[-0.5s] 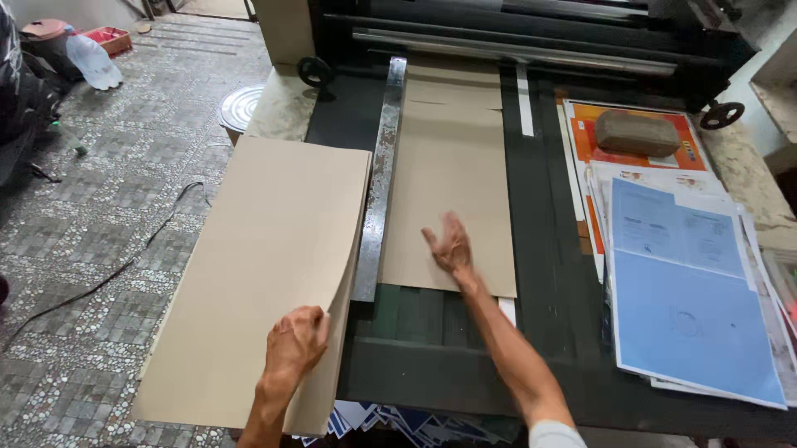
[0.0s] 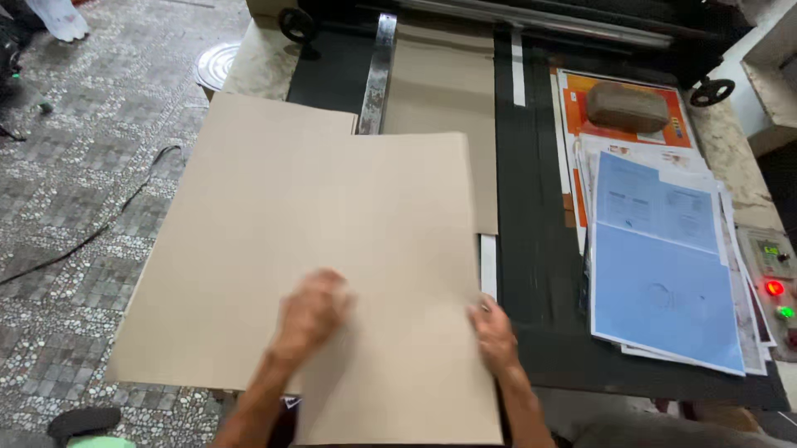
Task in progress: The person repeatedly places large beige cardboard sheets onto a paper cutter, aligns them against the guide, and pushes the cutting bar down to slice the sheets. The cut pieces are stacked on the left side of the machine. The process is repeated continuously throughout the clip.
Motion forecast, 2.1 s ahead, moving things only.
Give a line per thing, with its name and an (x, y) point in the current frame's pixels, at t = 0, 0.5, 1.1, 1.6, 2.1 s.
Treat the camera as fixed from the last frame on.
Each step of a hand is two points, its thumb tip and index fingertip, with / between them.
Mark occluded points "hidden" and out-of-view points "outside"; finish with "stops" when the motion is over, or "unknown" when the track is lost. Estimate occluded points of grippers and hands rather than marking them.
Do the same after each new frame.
beige cardboard sheet: (396, 280) (429, 337) (433, 291) (434, 260) (430, 231)
left hand: (354, 298)/(341, 284) (333, 291)/(291, 271) (331, 292)/(293, 278) stops
right hand: (469, 307)/(472, 293) (498, 372)/(497, 360) (496, 322)/(507, 302) (466, 286)/(493, 263) (455, 249)/(468, 233)

